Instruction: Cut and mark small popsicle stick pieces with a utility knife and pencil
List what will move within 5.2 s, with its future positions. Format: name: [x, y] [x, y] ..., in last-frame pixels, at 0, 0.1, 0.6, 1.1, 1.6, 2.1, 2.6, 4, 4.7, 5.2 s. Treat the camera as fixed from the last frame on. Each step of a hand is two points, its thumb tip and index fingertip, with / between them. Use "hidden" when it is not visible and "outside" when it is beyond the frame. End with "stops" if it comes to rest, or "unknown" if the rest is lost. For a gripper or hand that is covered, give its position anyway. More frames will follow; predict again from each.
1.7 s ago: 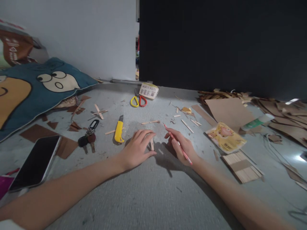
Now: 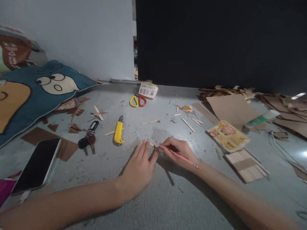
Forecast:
red pencil: [178, 155] [178, 155] [177, 154] [177, 155] [178, 155] [178, 151] [168, 146] hidden [166, 143] [166, 143]
yellow utility knife: [118, 131] [118, 131] [118, 131] [118, 131] [118, 131] [118, 131] [118, 131] [131, 122] [183, 145] [190, 164]
wooden popsicle stick: [153, 145] [152, 145] [152, 145] [153, 145] [153, 146] [156, 147] [153, 142] hidden [153, 152] [158, 149]
left hand: [149, 161]/[155, 149] [149, 160]/[156, 151] [150, 161]/[158, 150] [151, 161]/[159, 150] [153, 161]/[159, 150] [150, 146]/[150, 147] [147, 142]/[144, 145] [148, 137]/[149, 137] [154, 142]/[150, 149] [161, 154]/[158, 139]
right hand: [161, 147]/[163, 150] [160, 147]/[163, 153] [160, 147]/[165, 155] [159, 146]/[165, 154] [160, 146]/[165, 153] [166, 140]/[164, 140] [170, 137]/[160, 133] [130, 128]/[126, 123] [174, 156]/[177, 143] [180, 157]/[178, 156]

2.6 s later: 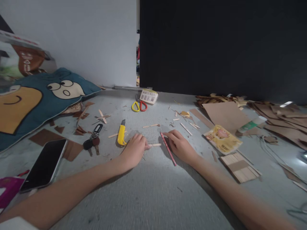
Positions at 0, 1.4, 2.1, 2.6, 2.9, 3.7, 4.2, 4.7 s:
yellow utility knife: [121, 134] [134, 124] [182, 147] [188, 164] [184, 161] [183, 164] stops
wooden popsicle stick: [153, 145] hidden [154, 154] [159, 151] [161, 150] stops
left hand: [148, 145]/[146, 147] [149, 139]/[150, 140] [155, 145]/[151, 151] [162, 156]/[159, 142] [165, 158]/[161, 141] stops
right hand: [170, 140]/[161, 136] [133, 130]/[130, 126] [174, 157]/[176, 145] [179, 158]/[177, 157] [174, 155]/[173, 150] [171, 156]/[167, 151] stops

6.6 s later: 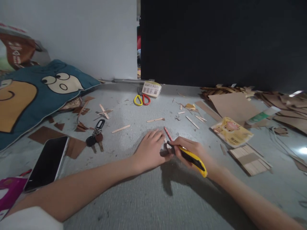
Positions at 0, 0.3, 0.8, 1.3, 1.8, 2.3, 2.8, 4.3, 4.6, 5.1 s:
yellow utility knife: [189, 157] [187, 151] [184, 139] [186, 141] [188, 144] [189, 143] [189, 142] [188, 141] [194, 141] [189, 141]
wooden popsicle stick: [167, 144] [167, 145] [166, 145] [166, 144] [168, 146] [170, 147] [171, 151] stops
left hand: [171, 154]/[168, 138] [171, 153]/[167, 137] [172, 154]/[169, 136] [173, 154]/[167, 136] [172, 153]/[167, 135] [162, 140]/[163, 129] [148, 132]/[151, 128] stops
right hand: [175, 149]/[169, 147] [170, 150]/[169, 134] [173, 132]/[172, 133] [184, 128]/[190, 147] [185, 131]/[189, 150] [183, 133]/[188, 149] [182, 130]/[189, 148] [177, 129]/[186, 146] [184, 128]/[191, 148] [179, 128]/[187, 147]

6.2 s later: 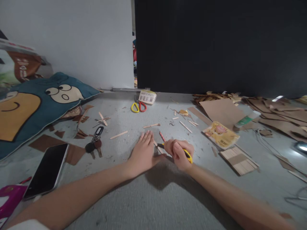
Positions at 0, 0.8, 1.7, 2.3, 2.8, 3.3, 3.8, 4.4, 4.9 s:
yellow utility knife: [177, 150] [178, 152] [178, 159] [175, 160] [174, 155] [174, 157] [185, 149] [190, 149] [182, 152]
wooden popsicle stick: [159, 148] [157, 144] [158, 144] [157, 144] [158, 146] [158, 147] [166, 150] [171, 149] [164, 147]
left hand: [162, 153]/[156, 135] [162, 154]/[156, 134] [161, 154]/[156, 136] [160, 155]/[156, 136] [162, 154]/[158, 136] [160, 153]/[158, 136] [146, 140]/[151, 131] stops
right hand: [175, 144]/[176, 158] [163, 147]/[161, 145] [166, 150]/[162, 148] [162, 154]/[159, 150] [162, 147]/[161, 151] [161, 148]/[161, 151] [168, 138]/[168, 149] [171, 139]/[169, 149] [167, 142]/[168, 154]

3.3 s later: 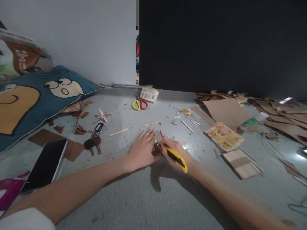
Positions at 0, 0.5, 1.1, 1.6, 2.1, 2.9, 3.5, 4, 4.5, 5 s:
yellow utility knife: [175, 157] [186, 149] [191, 150] [182, 153] [183, 155] [184, 152] [178, 151] [187, 151] [186, 152] [185, 147]
wooden popsicle stick: [158, 146] [167, 150] [172, 151] [164, 148] [164, 149] [165, 149] [159, 147] [161, 150] [160, 149] [159, 148]
left hand: [160, 152]/[158, 135] [146, 139]/[152, 129] [147, 140]/[152, 131] [147, 140]/[152, 131] [146, 140]/[152, 131] [146, 139]/[151, 131] [149, 141]/[157, 137] [156, 140]/[158, 141] [157, 140]/[157, 141] [155, 139]/[156, 141]
right hand: [161, 147]/[161, 150] [169, 138]/[168, 148] [172, 138]/[169, 149] [167, 142]/[168, 153] [168, 143]/[166, 152] [169, 142]/[165, 150] [162, 142]/[160, 151] [169, 141]/[161, 148] [169, 141]/[161, 148] [171, 137]/[161, 145]

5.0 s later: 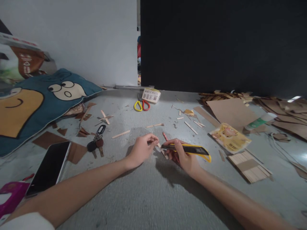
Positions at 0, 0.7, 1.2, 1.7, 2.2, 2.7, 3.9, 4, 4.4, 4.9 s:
red pencil: [167, 141] [167, 141] [167, 141] [167, 141] [167, 141] [167, 141] [173, 139] [177, 140] [188, 142] [185, 144]
yellow utility knife: [189, 149] [195, 162] [168, 155] [181, 144] [177, 142] [175, 141] [178, 133] stops
wooden popsicle stick: [163, 150] [157, 128] [152, 131] [158, 129] [158, 131] [157, 129] [163, 136] [163, 136] [165, 145] [165, 147]
left hand: [158, 141]/[159, 143] [152, 129]/[148, 133] [154, 129]/[154, 133] [158, 134]/[157, 140] [158, 135]/[157, 144] [156, 133]/[156, 141] [159, 137]/[153, 146] [159, 137]/[153, 146] [163, 142]/[154, 149] [163, 144]/[155, 151]
right hand: [174, 139]/[164, 147] [175, 149]/[169, 144] [171, 148]/[163, 144] [175, 143]/[170, 137] [173, 143]/[170, 137] [174, 144]/[168, 136] [173, 144]/[178, 148] [177, 139]/[180, 142] [182, 140]/[175, 145] [180, 141]/[172, 151]

